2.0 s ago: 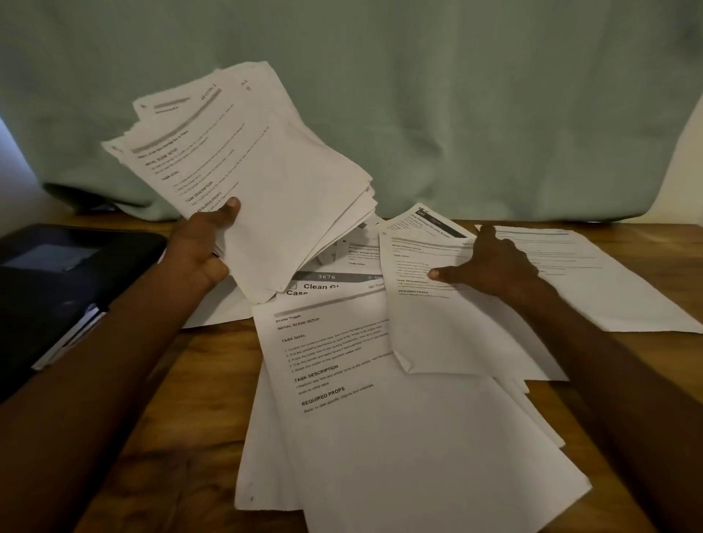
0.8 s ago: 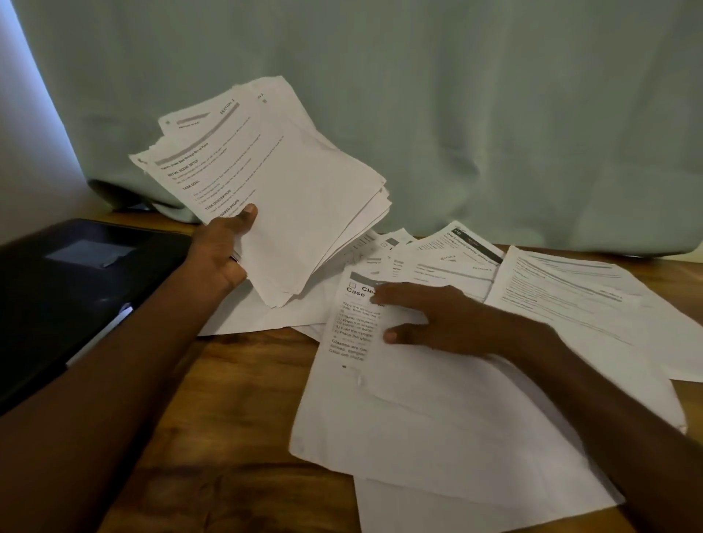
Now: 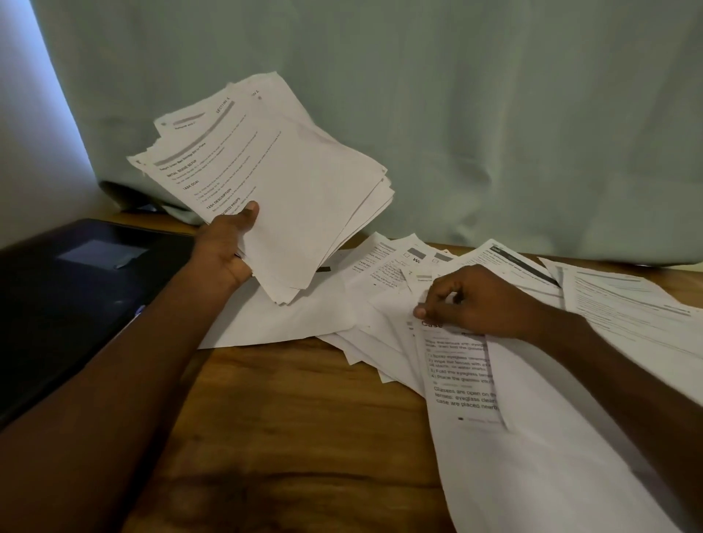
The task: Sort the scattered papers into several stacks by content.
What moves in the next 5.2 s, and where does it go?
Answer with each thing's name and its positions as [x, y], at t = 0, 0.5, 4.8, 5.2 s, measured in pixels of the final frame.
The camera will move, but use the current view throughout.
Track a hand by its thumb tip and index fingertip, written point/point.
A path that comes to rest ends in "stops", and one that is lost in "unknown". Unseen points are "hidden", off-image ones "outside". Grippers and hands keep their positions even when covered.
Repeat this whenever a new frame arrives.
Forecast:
thick stack of printed papers: [269, 187] [278, 190] [340, 193] [346, 201]
"Clean Glasses" sheet: [489, 423] [619, 363] stops
"Washing Vegetables" sheet: hidden [370, 366] [438, 398] [438, 398]
left hand: [258, 208]/[254, 199] [265, 212]/[260, 201] [320, 215]/[318, 202] [328, 222]/[323, 206]
right hand: [415, 308]/[428, 319] [355, 315]/[348, 300] unknown

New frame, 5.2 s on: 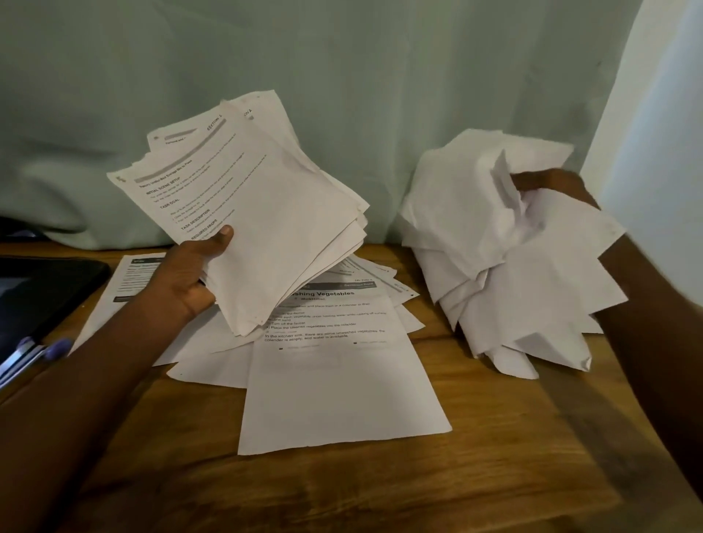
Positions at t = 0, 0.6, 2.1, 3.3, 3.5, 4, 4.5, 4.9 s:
thick stack of printed papers: [248, 211] [240, 209] [236, 213] [285, 192] [362, 201] [407, 317] [467, 245] [472, 273]
printed sheet with thin gray header: hidden hidden [363, 257] [538, 138] [533, 277] [520, 339] [593, 241] hidden
loose bunch of printed sheets: hidden [513, 234] [584, 298] stops
left hand: [231, 232]/[227, 217] [232, 234]/[233, 218] [219, 237]/[219, 223] [250, 205]/[250, 154] [321, 205]/[311, 155] [379, 311]/[352, 258] [421, 256]/[390, 211] [436, 255]/[396, 205]

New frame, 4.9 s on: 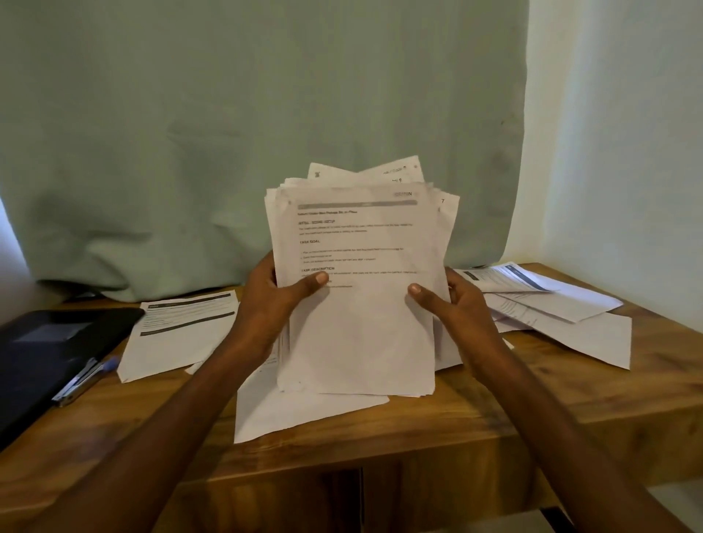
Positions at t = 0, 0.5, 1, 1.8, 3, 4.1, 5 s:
thick stack of printed papers: [358, 286] [362, 291] [364, 270] [371, 254] [410, 222] [516, 245] [522, 247]
"Clean Glasses" sheet: [452, 330] [452, 330] [452, 330] [452, 330] [356, 367] [325, 345] [325, 345]
loose bunch of printed sheets: [549, 308] [549, 308] [549, 308] [549, 312] [447, 335] [456, 317] [456, 317]
left hand: [325, 275]/[307, 248] [317, 302]/[309, 280] [314, 271]/[301, 264] [363, 280]/[349, 276] [403, 243]/[392, 236] [482, 238]/[475, 233] [492, 262]/[481, 259]
right hand: [415, 282]/[422, 263] [404, 306]/[404, 298] [385, 269]/[403, 253] [504, 277]/[504, 280] [440, 294]/[455, 286] [556, 250]/[553, 246] [559, 255]/[568, 253]

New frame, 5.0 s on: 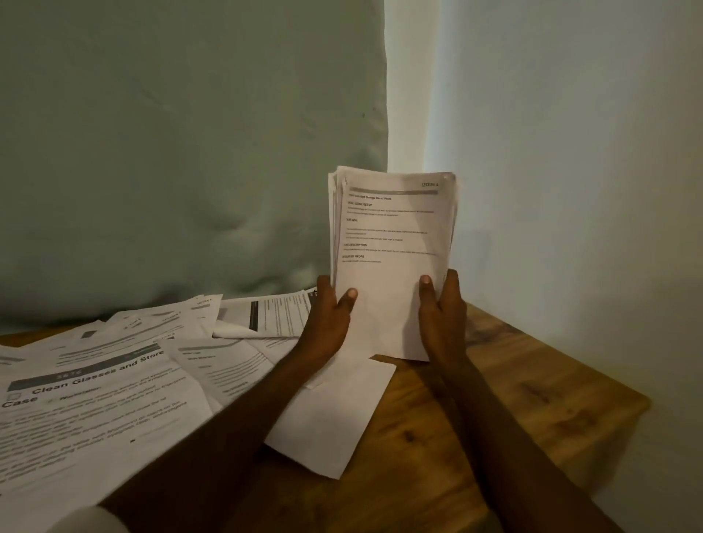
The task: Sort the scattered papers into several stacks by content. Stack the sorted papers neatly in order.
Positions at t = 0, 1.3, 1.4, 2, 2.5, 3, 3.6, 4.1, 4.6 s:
thick stack of printed papers: [390, 264] [433, 302] [438, 307] [419, 301] [400, 301] stops
"Clean Glasses" sheet: [93, 440] [93, 440] [93, 440] [93, 440] [93, 440] [93, 440] [103, 442] [64, 390] [66, 371]
left hand: [353, 286]/[342, 282] [360, 325]/[353, 311] [358, 329]/[353, 317] [355, 324]/[354, 316] [334, 309]/[326, 292] [138, 318]/[139, 303] [36, 386]/[6, 395] outside outside
right hand: [425, 276]/[435, 272] [468, 309]/[486, 302] [480, 309]/[493, 300] [452, 304]/[478, 299] [432, 285]/[446, 271] [129, 382]/[147, 362] [161, 345]/[164, 329] [151, 334]/[187, 305] [134, 342]/[134, 326]

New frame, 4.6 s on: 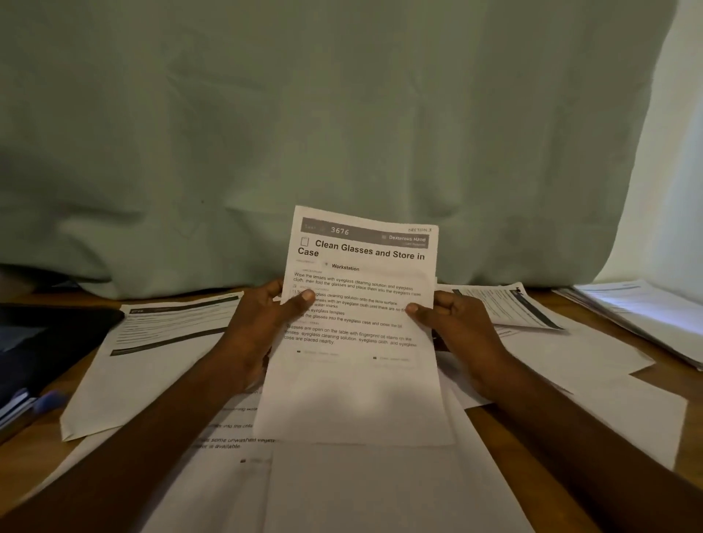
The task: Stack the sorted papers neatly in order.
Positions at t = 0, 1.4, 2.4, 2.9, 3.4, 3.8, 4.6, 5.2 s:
"Clean Glasses" sheet: [358, 324] [349, 314] [351, 323] [412, 339] [360, 345] [378, 345] stops
"Washing Vegetables" sheet: [220, 467] [220, 467] [220, 467] [220, 467] [220, 467] [220, 467] [220, 467] [192, 492]
"Shoe Rack" sheet with two dark bars: [154, 352] [154, 352] [154, 352] [195, 345] [240, 352] [247, 354] [227, 297] [122, 243]
left hand: [314, 297]/[313, 285] [310, 299]/[309, 288] [305, 299]/[311, 289] [254, 353]/[222, 322] [255, 340]/[214, 320] [212, 333]/[170, 309] [159, 250]/[157, 249] [111, 283]/[101, 276]
right hand: [411, 309]/[407, 295] [402, 311]/[402, 296] [408, 303]/[400, 284] [450, 320]/[457, 296] [369, 348]/[367, 325] [347, 388]/[343, 369] [271, 302]/[276, 295] [232, 396]/[256, 356]

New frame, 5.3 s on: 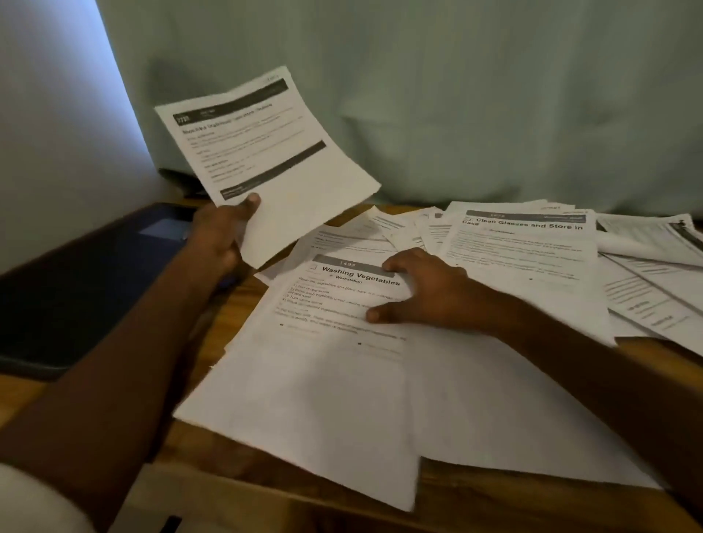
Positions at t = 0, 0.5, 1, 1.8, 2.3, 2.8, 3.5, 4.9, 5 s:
"Clean Glasses" sheet: [527, 264] [527, 264] [527, 264] [527, 264] [527, 264] [506, 267] [561, 227] [536, 219] [534, 225]
"Washing Vegetables" sheet: [319, 357] [303, 363] [338, 392] [368, 256] [419, 226] [422, 238] [505, 203] [505, 198] [503, 197]
"Shoe Rack" sheet with two dark bars: [264, 163] [277, 160] [295, 171] [291, 146] [316, 181] [340, 214] [443, 162] [449, 167] [459, 175]
left hand: [261, 199]/[254, 192] [274, 196]/[269, 183] [286, 201]/[282, 183] [264, 179]/[269, 161] [281, 177]/[286, 163] [305, 204]/[304, 184] [386, 170]/[383, 148] [391, 189]/[378, 165] [402, 199]/[391, 171]
right hand: [366, 318]/[381, 270] [356, 285]/[358, 264] [405, 249]/[404, 246] [414, 211]/[427, 217] [447, 192]/[446, 184] [500, 190]/[497, 202] [603, 180]/[608, 172] [571, 144]/[550, 142] [540, 158]/[536, 149]

